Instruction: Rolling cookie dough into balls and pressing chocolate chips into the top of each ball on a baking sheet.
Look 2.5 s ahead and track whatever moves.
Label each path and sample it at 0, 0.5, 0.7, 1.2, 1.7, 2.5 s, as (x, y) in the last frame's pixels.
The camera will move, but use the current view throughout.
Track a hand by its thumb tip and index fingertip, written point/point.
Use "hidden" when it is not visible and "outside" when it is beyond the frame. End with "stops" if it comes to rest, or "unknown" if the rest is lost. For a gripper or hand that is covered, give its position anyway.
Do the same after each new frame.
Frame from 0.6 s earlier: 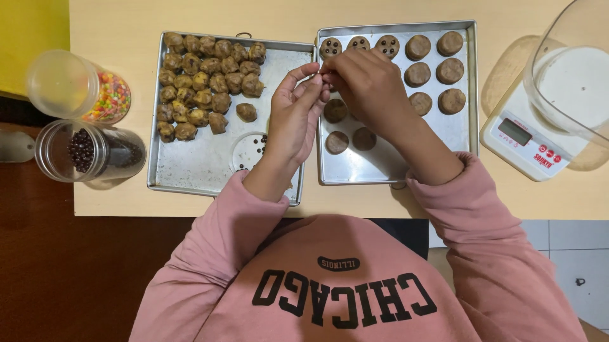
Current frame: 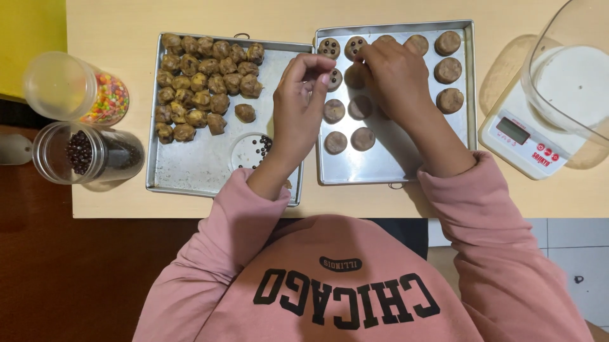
left hand: (326, 75)/(332, 67) (319, 76)/(335, 67) (319, 78)/(333, 68) (327, 77)/(333, 69) (330, 82)/(338, 71) (263, 162)/(260, 148)
right hand: (365, 64)/(363, 62) (362, 66)/(366, 76) (359, 70)/(358, 76) (341, 84)/(340, 63) (344, 77)/(341, 75) (368, 68)/(368, 70)

